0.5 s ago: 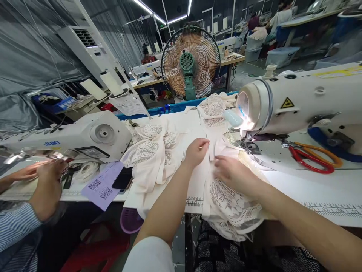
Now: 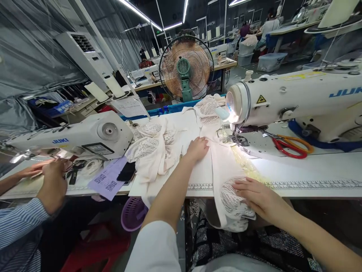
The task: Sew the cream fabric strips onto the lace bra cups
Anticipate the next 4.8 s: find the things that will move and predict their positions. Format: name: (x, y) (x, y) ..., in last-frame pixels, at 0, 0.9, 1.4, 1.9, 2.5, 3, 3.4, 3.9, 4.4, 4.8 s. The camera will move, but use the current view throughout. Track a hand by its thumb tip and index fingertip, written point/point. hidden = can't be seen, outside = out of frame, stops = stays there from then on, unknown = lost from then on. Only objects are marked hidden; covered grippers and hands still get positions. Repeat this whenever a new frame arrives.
cream lace bra: (227, 181) (257, 171) (263, 171) (264, 171) (264, 175) (265, 177) (265, 177) (272, 177) (263, 174) (261, 172)
red-handled scissors: (286, 146) (286, 146) (286, 146) (286, 146) (286, 146) (283, 146) (278, 136) stops
wooden-handled awl: (181, 156) (181, 156) (181, 156) (181, 156) (181, 156) (181, 156) (187, 161) (311, 154) (315, 156) (319, 157)
left hand: (207, 147)/(208, 142) (219, 142)/(217, 138) (223, 136)/(226, 136) (226, 138)/(222, 137) (218, 146)/(223, 143) (216, 174)/(213, 166) (191, 164)/(192, 164) (247, 167)/(243, 162) (226, 172)/(222, 166) (229, 159)/(225, 150)
right hand: (243, 197)/(234, 197) (249, 185)/(244, 173) (233, 184)/(230, 172) (235, 184)/(230, 170) (280, 183)/(267, 176) (275, 142)/(287, 141) (271, 138)/(272, 144) (298, 154)/(296, 157) (289, 149)/(275, 150) (277, 147)/(279, 147)

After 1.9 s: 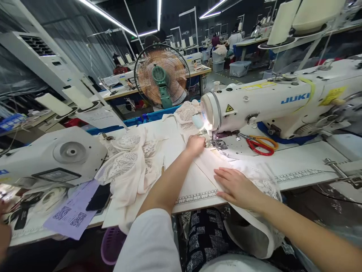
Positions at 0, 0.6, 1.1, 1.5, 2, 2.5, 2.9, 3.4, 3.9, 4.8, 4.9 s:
cream lace bra: (243, 172) (244, 177) (245, 178) (245, 178) (250, 179) (242, 178) (239, 176) (225, 175) stops
red-handled scissors: (256, 145) (256, 145) (256, 146) (250, 139) stops
wooden-handled awl: (163, 168) (163, 168) (163, 168) (168, 177) (276, 153) (278, 153) stops
small flat metal tool: hidden hidden hidden hidden hidden hidden hidden (248, 141) (248, 138) (201, 150) (200, 150)
left hand: (206, 145)/(203, 144) (200, 155)/(204, 151) (200, 185)/(197, 176) (173, 180)/(174, 179) (227, 174)/(223, 168) (209, 181)/(205, 175) (210, 167)/(206, 158) (207, 170)/(205, 156) (206, 172)/(202, 157) (211, 173)/(203, 153) (211, 173)/(203, 154)
right hand: (218, 193)/(213, 179) (256, 186)/(245, 179) (249, 144)/(258, 142) (244, 142)/(246, 147) (267, 154)/(266, 157) (261, 149)/(250, 151) (251, 148)/(253, 149) (253, 146)/(251, 150) (252, 146)/(256, 148) (203, 150)/(200, 151) (203, 150)/(200, 150)

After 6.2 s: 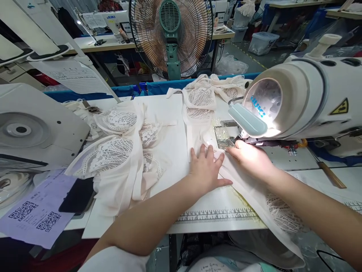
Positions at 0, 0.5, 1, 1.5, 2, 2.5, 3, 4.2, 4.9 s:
cream lace bra: (257, 196) (257, 196) (267, 210) (246, 206) (244, 197) (242, 190) (246, 191) stops
small flat metal tool: (227, 156) (239, 170) (231, 162) (210, 164) (220, 159) (212, 149) (209, 151) (217, 153) (216, 152)
left hand: (232, 184)/(222, 154) (231, 182)/(220, 154) (226, 155)/(223, 152) (208, 153)/(206, 152) (208, 162)/(207, 163) (217, 174)/(210, 155) stops
right hand: (233, 155)/(230, 157) (245, 173)/(235, 166) (237, 167)/(230, 155) (216, 167)/(211, 159) (225, 163)/(218, 160) (215, 151)/(211, 150) (214, 152)/(211, 153) (224, 153)/(222, 157) (223, 153)/(219, 155)

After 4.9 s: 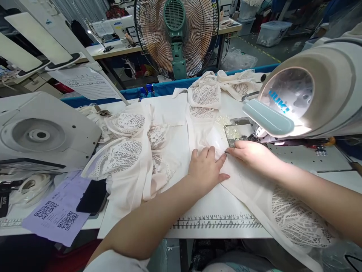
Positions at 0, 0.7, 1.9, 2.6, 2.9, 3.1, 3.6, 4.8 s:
small flat metal tool: (227, 152) (227, 150) (320, 164) stops
left hand: (229, 175)/(224, 155) (229, 175)/(223, 155) (242, 190)/(232, 168) (232, 162)/(240, 170) (234, 156)/(239, 160) (234, 157)/(240, 159) (237, 158)/(240, 162) (238, 158)/(241, 162)
right hand: (236, 153)/(231, 155) (237, 152)/(229, 152) (264, 172)/(259, 173) (241, 156)/(238, 159) (243, 158)/(241, 163) (244, 158)/(238, 158) (244, 156)/(250, 163) (244, 157)/(249, 165)

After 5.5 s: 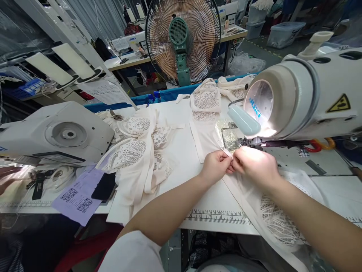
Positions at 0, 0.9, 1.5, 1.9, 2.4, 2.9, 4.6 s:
cream lace bra: (255, 198) (257, 199) (257, 203) (244, 206) (292, 259) (265, 251) (280, 252)
left hand: (231, 159)/(231, 163) (230, 160)/(232, 164) (231, 162)/(235, 163) (218, 169)/(215, 152) (217, 158)/(208, 152) (239, 166)/(239, 159) (242, 131)/(242, 133)
right hand: (236, 158)/(242, 165) (237, 161)/(242, 164) (234, 162)/(227, 163) (272, 233)/(260, 219) unknown

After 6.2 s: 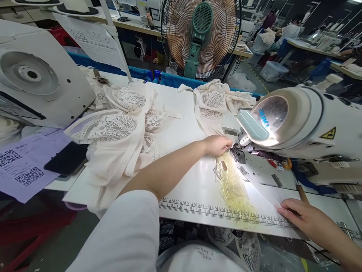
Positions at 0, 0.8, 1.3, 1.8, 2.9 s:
cream lace bra: (232, 242) (233, 245) (233, 244) (223, 241) (213, 243)
left hand: (223, 149)/(227, 152) (222, 142)/(228, 145) (223, 149)/(229, 155) (222, 151)/(224, 155) (227, 152)/(226, 151)
right hand: (275, 207)/(286, 219) (274, 206)/(286, 218) (277, 210)/(286, 222) (281, 208)/(279, 207) (268, 220)/(265, 213)

